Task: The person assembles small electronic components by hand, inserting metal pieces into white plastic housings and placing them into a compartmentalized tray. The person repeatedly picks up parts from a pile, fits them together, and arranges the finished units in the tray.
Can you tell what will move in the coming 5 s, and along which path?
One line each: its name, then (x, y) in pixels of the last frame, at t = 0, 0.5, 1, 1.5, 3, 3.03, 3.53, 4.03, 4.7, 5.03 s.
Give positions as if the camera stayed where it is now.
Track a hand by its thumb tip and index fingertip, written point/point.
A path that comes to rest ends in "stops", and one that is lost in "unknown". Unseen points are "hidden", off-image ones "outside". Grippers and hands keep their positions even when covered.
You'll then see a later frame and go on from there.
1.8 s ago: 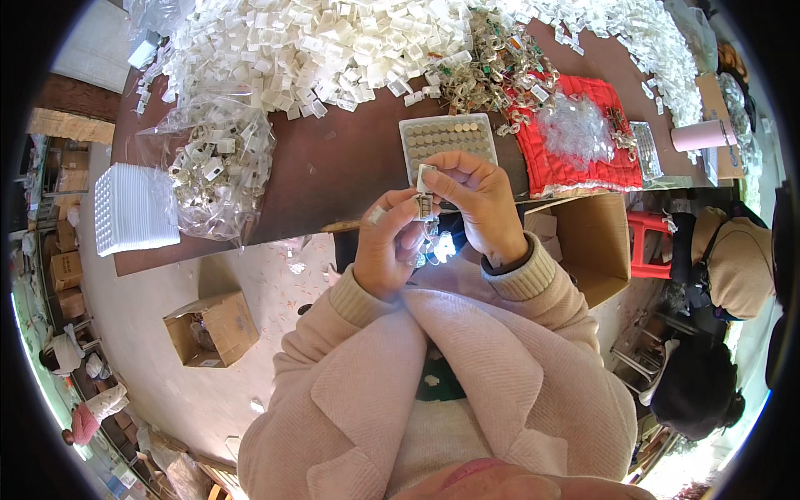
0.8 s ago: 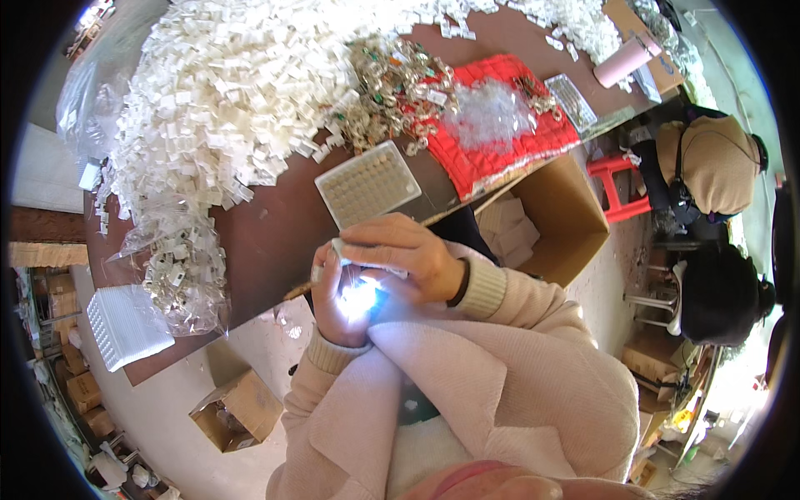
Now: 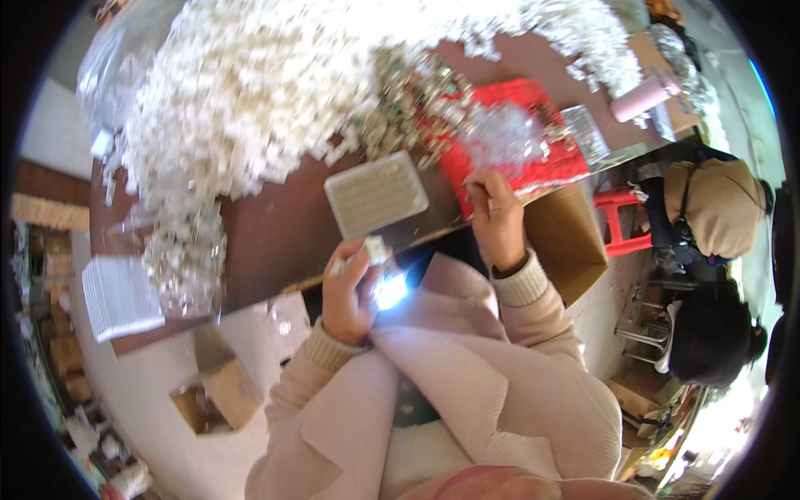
white plastic housing with LED string: (375, 250) (374, 257) (355, 252) (354, 267) hidden hidden hidden hidden hidden hidden
bunch of coiled LED wires with green boards: hidden hidden hidden hidden (326, 88) (317, 97) (271, 207) (268, 209) (265, 217) (265, 217)
coiled LED wire with green board: hidden hidden hidden hidden hidden hidden (297, 188) (298, 178) (347, 278) (372, 293)
left hand: (364, 254)/(372, 246) (370, 261)/(370, 251) (351, 253)/(348, 243) (348, 265)/(348, 255) (307, 223)/(308, 206) (297, 217)/(301, 200) (263, 217)/(247, 203) (284, 235)/(259, 206) (343, 292)/(332, 276) (346, 309)/(339, 295)
right hand: (470, 188)/(470, 182) (395, 260)/(380, 245) (371, 256)/(363, 243) (372, 262)/(367, 253) (343, 69)/(337, 60) (333, 81)/(326, 73) (295, 166)/(289, 157) (309, 168)/(309, 157) (363, 275)/(365, 265) (375, 313)/(373, 282)

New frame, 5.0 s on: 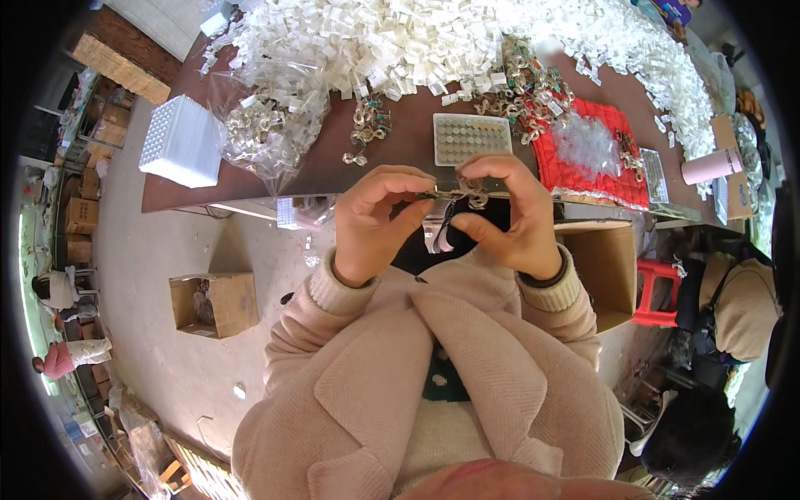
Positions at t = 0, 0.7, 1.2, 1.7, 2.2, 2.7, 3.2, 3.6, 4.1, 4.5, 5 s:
coiled LED wire with green board: (460, 195) (468, 171) (505, 164) (489, 153) (470, 166) (452, 170) (444, 171) (442, 169) (443, 162) (438, 157) (438, 164)
white hinged plastic housing: hidden hidden hidden (471, 161) (437, 157) (435, 156) (434, 152) (433, 147) (436, 142) (432, 141) (425, 140)
left hand: (426, 208)/(430, 186) (440, 163)/(443, 144) (446, 100)/(442, 97) (466, 186)/(463, 169) (436, 174)/(433, 151) (436, 181)/(427, 154) (428, 175)/(418, 153) (427, 171)/(420, 154) (423, 163)/(426, 152) (422, 160)/(426, 146) (421, 172)/(412, 154)
right hand: (455, 215)/(471, 179) (479, 181)/(477, 167) (514, 172)/(518, 160) (493, 155)/(493, 144) (475, 163)/(476, 149) (459, 178)/(456, 160) (453, 182)/(449, 158) (444, 183)/(445, 156) (452, 179)/(450, 156) (449, 177)/(445, 155) (444, 182)/(444, 158)

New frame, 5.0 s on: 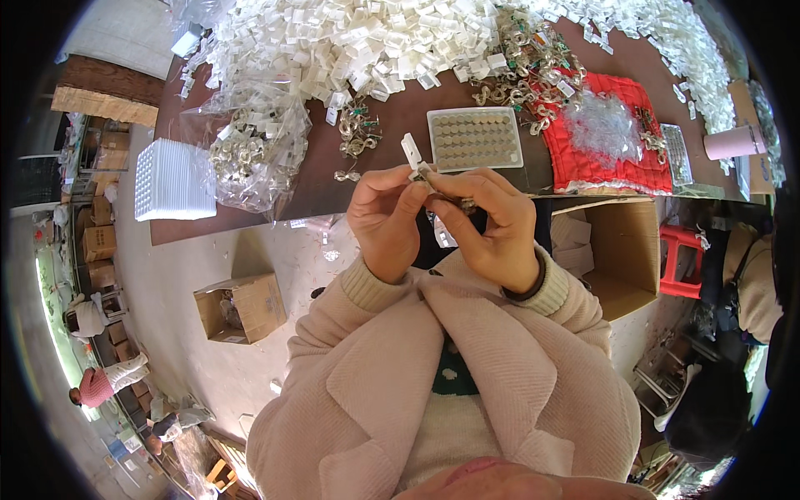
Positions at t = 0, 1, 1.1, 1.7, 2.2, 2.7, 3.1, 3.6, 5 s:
coiled LED wire with green board: (432, 185) (431, 179) (432, 184) (432, 191) (445, 195) (437, 192) (445, 200) (448, 212) (448, 208)
white hinged plastic housing: (415, 159) (415, 161) (410, 160) (403, 168) (412, 172) (406, 165) (429, 168) (440, 176) (441, 172)
left hand: (415, 194)/(403, 175) (412, 178)/(402, 170) (408, 179)/(397, 172) (406, 185)/(392, 176) (411, 191)/(394, 181) (404, 188)/(393, 181) (419, 182)/(420, 167) (423, 186)/(430, 174) (427, 195)/(428, 175)
right hand: (441, 204)/(438, 180) (435, 187)/(444, 162) (430, 192)/(439, 165) (422, 200)/(434, 171) (441, 197)/(450, 165) (432, 200)/(432, 175) (463, 208)/(463, 186) (513, 166)/(510, 153) (465, 194)/(459, 176)

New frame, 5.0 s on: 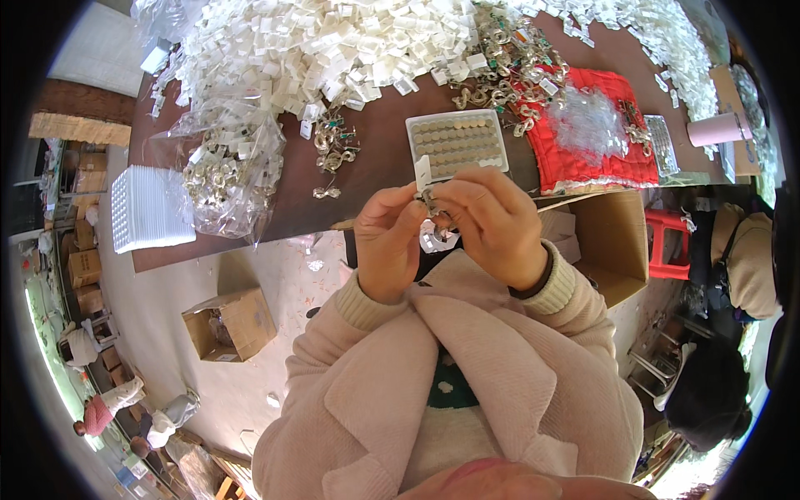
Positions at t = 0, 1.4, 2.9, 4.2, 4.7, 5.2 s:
coiled LED wire with green board: (435, 222) (444, 226) (431, 235) (462, 230) (456, 232) (448, 233)
white hinged plastic housing: (425, 185) (437, 186) (429, 207) (451, 201) stops
left hand: (411, 209)/(412, 188) (422, 197)/(428, 183) (409, 198)/(431, 183) (435, 195)/(448, 193) (435, 193)/(448, 196) (435, 195)/(449, 201)
right hand: (451, 206)/(445, 190) (474, 175)/(469, 165) (442, 220)/(434, 202) (553, 175)/(556, 160) (566, 172)/(570, 159) (565, 168)/(569, 164)

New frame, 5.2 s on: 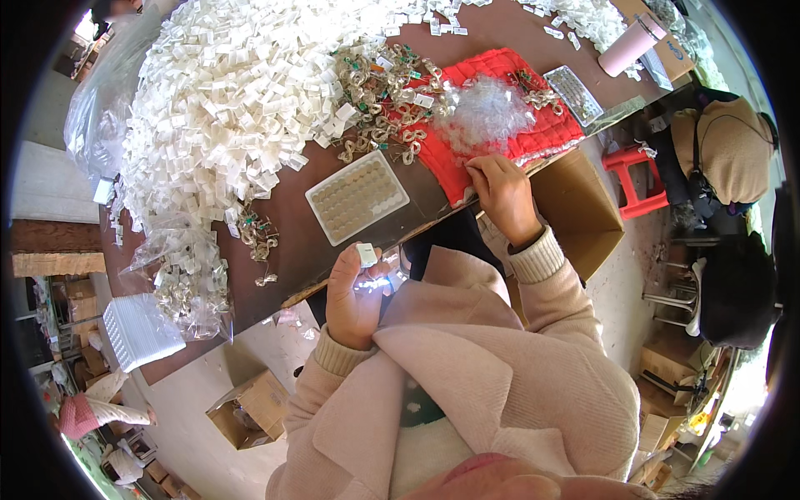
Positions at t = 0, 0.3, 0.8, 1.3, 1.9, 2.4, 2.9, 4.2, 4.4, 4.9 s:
coiled LED wire with green board: (372, 281) (376, 282) (372, 276) (371, 275) (367, 272) (370, 282) (380, 277) (366, 292) (365, 292) (356, 339)
white hinged plastic housing: (366, 255) (369, 255) (366, 254) (366, 247) (364, 246) (364, 255) (369, 256) (365, 267) (367, 268) (345, 332)
left hand: (349, 252)/(363, 252) (360, 255)/(377, 252) (345, 249)/(364, 248) (353, 248)/(365, 244) (349, 244)/(362, 243) (349, 254)/(363, 253) (358, 256)/(371, 254) (353, 270)/(354, 252) (355, 272)/(354, 256) (333, 340)/(333, 323)
right hand: (473, 169)/(475, 164) (469, 169)/(472, 164) (465, 175)/(466, 172) (454, 178)/(461, 175) (453, 177)/(463, 171) (452, 173)/(461, 166) (467, 179)/(461, 175) (379, 267)/(378, 257) (384, 262)/(379, 256) (367, 286)/(343, 269)

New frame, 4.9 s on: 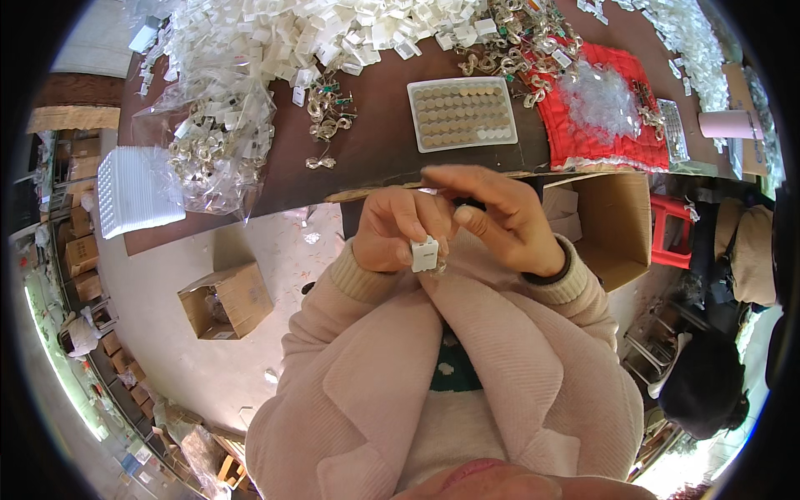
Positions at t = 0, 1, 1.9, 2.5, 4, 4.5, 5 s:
coiled LED wire with green board: (435, 267) (434, 225) (430, 207) hidden hidden hidden hidden
white hinged plastic housing: (425, 255) (420, 192) (419, 174) hidden hidden hidden hidden
coiled LED wire with green board: hidden hidden (560, 39) (420, 172) (309, 286) (435, 204) (446, 182)
left hand: (406, 260)/(413, 239) (398, 189)/(417, 171) (400, 171)/(417, 154) (406, 187)/(397, 175) (300, 294)/(299, 279) (388, 196)/(381, 182) (337, 86)/(331, 80)
right hand: (458, 211)/(441, 181) (562, 107)/(564, 94) (565, 45)/(565, 33) (415, 182)/(389, 145) (314, 299)/(294, 283) (454, 209)/(445, 203) (463, 184)/(460, 177)

